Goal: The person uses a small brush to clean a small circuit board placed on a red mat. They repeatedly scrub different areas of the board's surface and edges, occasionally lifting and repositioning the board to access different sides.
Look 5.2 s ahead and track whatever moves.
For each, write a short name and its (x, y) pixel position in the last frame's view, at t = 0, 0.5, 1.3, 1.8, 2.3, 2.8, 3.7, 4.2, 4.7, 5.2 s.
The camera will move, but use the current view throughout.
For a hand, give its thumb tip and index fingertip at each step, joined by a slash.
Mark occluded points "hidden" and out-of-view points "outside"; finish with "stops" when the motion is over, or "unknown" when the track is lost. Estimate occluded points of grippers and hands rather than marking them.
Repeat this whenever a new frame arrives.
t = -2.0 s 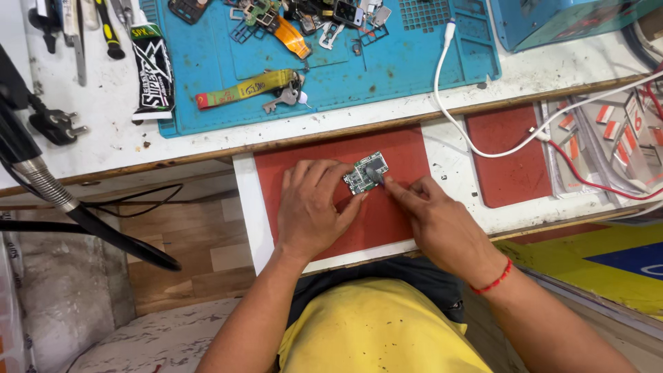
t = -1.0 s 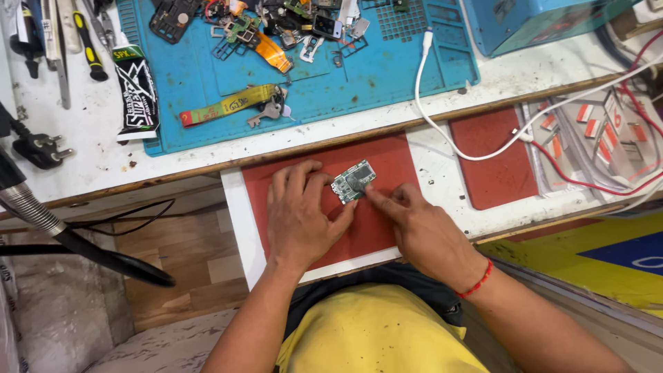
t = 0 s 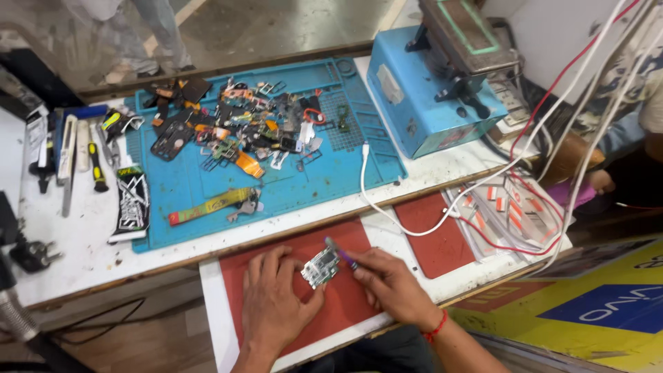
small green circuit board: (320, 267) (322, 260) (326, 255) (327, 256) (327, 258) (327, 256) (318, 264) (322, 259) stops
purple toothbrush: (350, 262) (351, 254) (412, 216) (369, 238) (434, 243) (340, 263) (329, 254) (324, 263) (333, 255) (326, 272)
left hand: (320, 288)/(301, 265) (322, 281)/(304, 255) (326, 276)/(307, 255) (327, 278)/(309, 257) (327, 278)/(307, 258) (329, 278)/(307, 257) (321, 284)/(303, 267) (323, 282)/(305, 261) (323, 281)/(298, 255) (326, 287)/(298, 252)
right hand: (356, 270)/(342, 253) (358, 266)/(348, 251) (416, 222)/(405, 210) (374, 246)/(369, 241) (432, 220)/(431, 217) (372, 296)/(346, 266) (363, 283)/(335, 253) (358, 289)/(329, 261) (360, 280)/(336, 255) (361, 293)/(330, 269)

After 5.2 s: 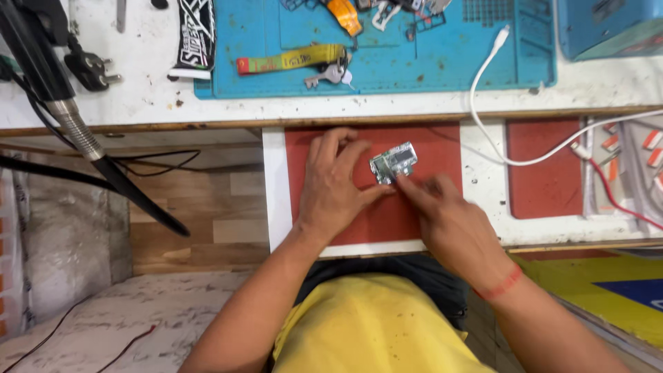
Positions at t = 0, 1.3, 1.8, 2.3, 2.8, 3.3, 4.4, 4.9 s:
purple toothbrush: (392, 174) (409, 163) (414, 164) (418, 150) (405, 166) stops
left hand: (388, 191)/(368, 143) (386, 180)/(372, 154) stops
right hand: (426, 208)/(398, 173) (434, 199)/(414, 164) (436, 198)/(419, 163) (441, 186)/(426, 151) (435, 207)/(413, 169) (437, 198)/(418, 163) (439, 203)/(418, 167) (440, 197)/(417, 164)

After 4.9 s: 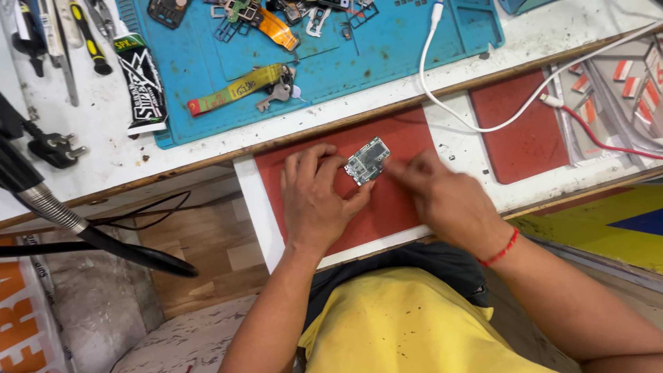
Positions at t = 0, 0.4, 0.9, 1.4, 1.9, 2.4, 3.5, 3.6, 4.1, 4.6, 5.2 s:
small green circuit board: (367, 162) (366, 160) (365, 170) (375, 187) (372, 164) stops
purple toothbrush: (379, 168) (369, 181) (385, 158) (399, 172) (388, 145) (391, 141) (388, 156) (377, 164) (375, 174) (381, 170) (400, 150)
left hand: (367, 186)/(343, 164) (362, 192)/(342, 163) (368, 194)/(344, 168) (375, 209)/(352, 186) (371, 190)/(344, 167) (366, 184)/(343, 162) (370, 189)/(343, 152) (368, 187)/(345, 155) (369, 186)/(350, 160) stops
right hand: (417, 188)/(387, 162) (412, 209)/(375, 180) (415, 186)/(390, 157) (421, 197)/(404, 168) (420, 176)/(397, 143) (415, 170)/(395, 141) (421, 174)/(390, 151) (420, 187)/(381, 162) (419, 192)/(381, 171) (432, 188)/(390, 167) (435, 173)/(407, 146)

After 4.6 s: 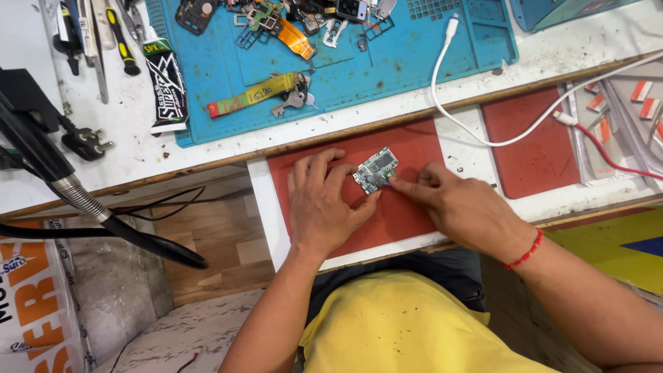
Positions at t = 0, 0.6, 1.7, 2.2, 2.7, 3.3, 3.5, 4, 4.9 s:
purple toothbrush: (384, 182) (405, 163) (381, 168) (388, 163) (384, 166) (377, 170) (376, 170) (380, 168) (376, 177)
right hand: (434, 203)/(393, 180) (438, 189)/(411, 160) (420, 197)/(390, 169) (414, 191)/(395, 164) (410, 193)/(389, 162) (407, 197)/(382, 165) (405, 198)/(382, 167) (407, 192)/(386, 165) (406, 201)/(381, 175)

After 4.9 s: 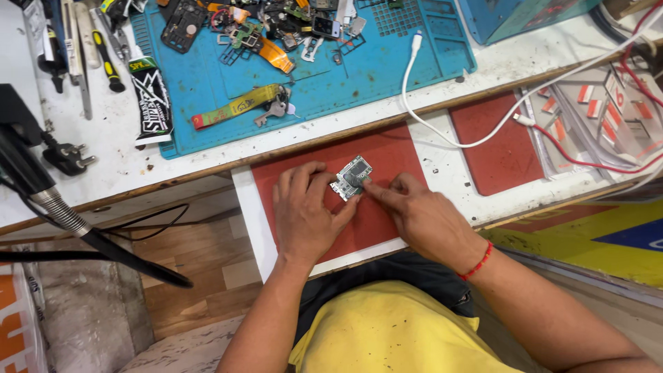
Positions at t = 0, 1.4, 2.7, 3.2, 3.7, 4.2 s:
small green circuit board: (350, 178) (336, 188) (346, 175) (346, 175) (344, 177) (348, 173)
purple toothbrush: (360, 185) (364, 190) (358, 180) (354, 177) (352, 169) (346, 180)
left hand: (355, 200)/(332, 180) (342, 207)/(321, 183) (348, 197)/(328, 164) stops
right hand: (390, 207)/(365, 183) (376, 202)/(359, 183) (392, 206)/(364, 177) (389, 206)/(357, 174) (389, 196)/(359, 167) (381, 201)/(352, 177)

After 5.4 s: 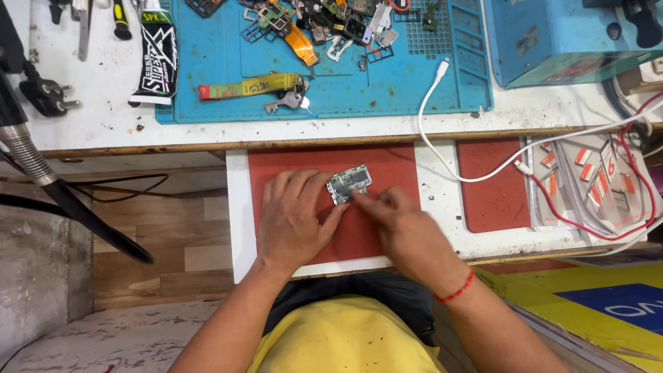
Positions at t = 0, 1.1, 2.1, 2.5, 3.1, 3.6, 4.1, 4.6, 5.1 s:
purple toothbrush: (349, 193) (356, 194) (362, 173) (357, 190) (372, 176) (364, 183) (353, 194) (360, 190) (353, 196)
right hand: (386, 226)/(355, 193) (388, 225)/(360, 193) (389, 209)/(371, 173) (387, 226)/(364, 189) (392, 209)/(378, 177) (392, 220)/(371, 183) (383, 227)/(357, 194) (385, 223)/(366, 192) (382, 225)/(356, 198)

